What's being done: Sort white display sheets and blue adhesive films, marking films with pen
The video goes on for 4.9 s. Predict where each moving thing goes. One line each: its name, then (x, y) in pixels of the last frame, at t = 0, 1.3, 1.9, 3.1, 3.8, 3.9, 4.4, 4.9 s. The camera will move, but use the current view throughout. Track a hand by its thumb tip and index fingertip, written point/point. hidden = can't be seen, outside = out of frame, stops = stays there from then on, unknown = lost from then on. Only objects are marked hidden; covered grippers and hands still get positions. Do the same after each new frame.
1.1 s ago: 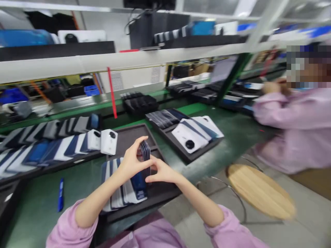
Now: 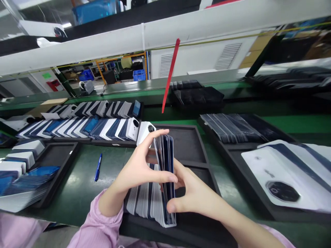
stack of white and blue phone back covers: (166, 174) (163, 171) (163, 156) (184, 181) (179, 179) (179, 179) (181, 180) (182, 180)
left hand: (179, 182)/(167, 132) (174, 172)/(167, 134) (181, 189)/(164, 128) (190, 211)/(180, 160) (187, 203)/(182, 159) (187, 203)/(182, 159) (191, 206)/(185, 160) (189, 207)/(184, 158)
right hand: (165, 211)/(154, 164) (164, 217)/(154, 165) (162, 190)/(159, 155) (164, 173)/(165, 150) (163, 176)/(164, 149) (163, 176)/(164, 148) (164, 174)/(164, 149) (164, 172)/(163, 148)

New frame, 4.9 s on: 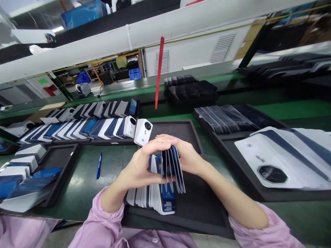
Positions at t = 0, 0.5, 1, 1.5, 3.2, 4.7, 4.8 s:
stack of white and blue phone back covers: (172, 168) (172, 161) (169, 156) (176, 170) (173, 161) (171, 156) (171, 156)
left hand: (178, 190)/(168, 146) (176, 185)/(170, 157) (176, 185)/(166, 151) (178, 190)/(167, 153) (182, 171)/(158, 150) (176, 172)/(163, 144) (176, 170)/(163, 144)
right hand: (158, 164)/(156, 142) (159, 165)/(155, 143) (158, 172)/(154, 142) (158, 166)/(156, 142) (159, 147)/(154, 137) (158, 150)/(164, 135) (159, 149)/(164, 135)

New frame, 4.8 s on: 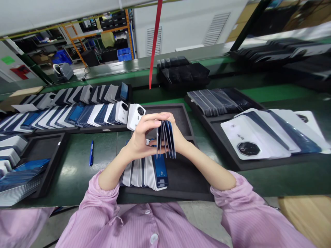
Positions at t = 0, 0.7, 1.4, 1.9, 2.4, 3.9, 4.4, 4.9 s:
stack of white and blue phone back covers: (166, 138) (164, 139) (163, 140) (160, 139) (151, 150) (158, 143) (156, 146) (159, 147)
left hand: (171, 151)/(160, 125) (170, 160)/(158, 125) (170, 159)/(159, 126) (165, 170)/(148, 115) (156, 162)/(150, 104) (161, 149)/(149, 104) (166, 140)/(151, 107) (158, 130)/(150, 107)
right hand: (153, 133)/(159, 118) (150, 138)/(157, 117) (153, 132)/(158, 117) (152, 144)/(155, 122) (160, 155)/(139, 142) (157, 161)/(148, 129) (155, 161)/(144, 135) (158, 155)/(147, 134)

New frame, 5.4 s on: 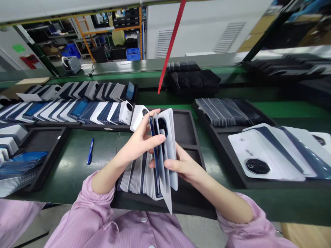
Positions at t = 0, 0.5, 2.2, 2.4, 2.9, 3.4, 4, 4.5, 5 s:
stack of white and blue phone back covers: (164, 153) (163, 153) (203, 191) (198, 185) (143, 196) (25, 220) (65, 202) (62, 204) (60, 204)
left hand: (166, 135)/(161, 111) (169, 139)/(162, 113) (201, 221)/(228, 189) (202, 213)/(217, 182) (167, 237)/(143, 179) outside/(16, 183) (68, 218)/(55, 188) (65, 222)/(54, 190) (63, 227)/(52, 188)

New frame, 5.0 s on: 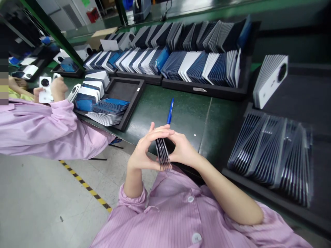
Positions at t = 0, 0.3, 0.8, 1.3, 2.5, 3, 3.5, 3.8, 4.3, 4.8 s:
stack of white and blue phone back covers: (163, 154) (161, 151) (164, 149) (166, 150) (162, 150) (160, 150) (161, 150) (161, 145) (164, 141) (163, 139)
left hand: (172, 177)/(167, 135) (167, 179)/(154, 130) (171, 176)/(160, 134) (174, 177)/(162, 134) (168, 181)/(159, 133) (167, 178)/(157, 135) (166, 180)/(157, 133) (167, 170)/(156, 127) (167, 165)/(151, 120) (165, 162)/(150, 119)

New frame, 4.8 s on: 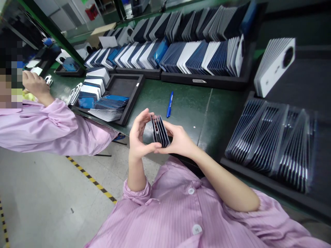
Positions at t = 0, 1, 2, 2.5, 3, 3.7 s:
stack of white and blue phone back covers: (160, 131) (162, 142) (159, 141) (157, 133) (173, 117) (288, 184)
white phone back cover with round camera: hidden hidden hidden (131, 159) (92, 150) (174, 142)
left hand: (161, 152)/(147, 112) (164, 169)/(154, 125) (164, 164)/(153, 126) (126, 186)/(104, 122) unknown
right hand: (153, 151)/(150, 123) (153, 151)/(152, 125) (152, 153)/(149, 126) (154, 151)/(152, 119) (167, 138)/(173, 114) unknown

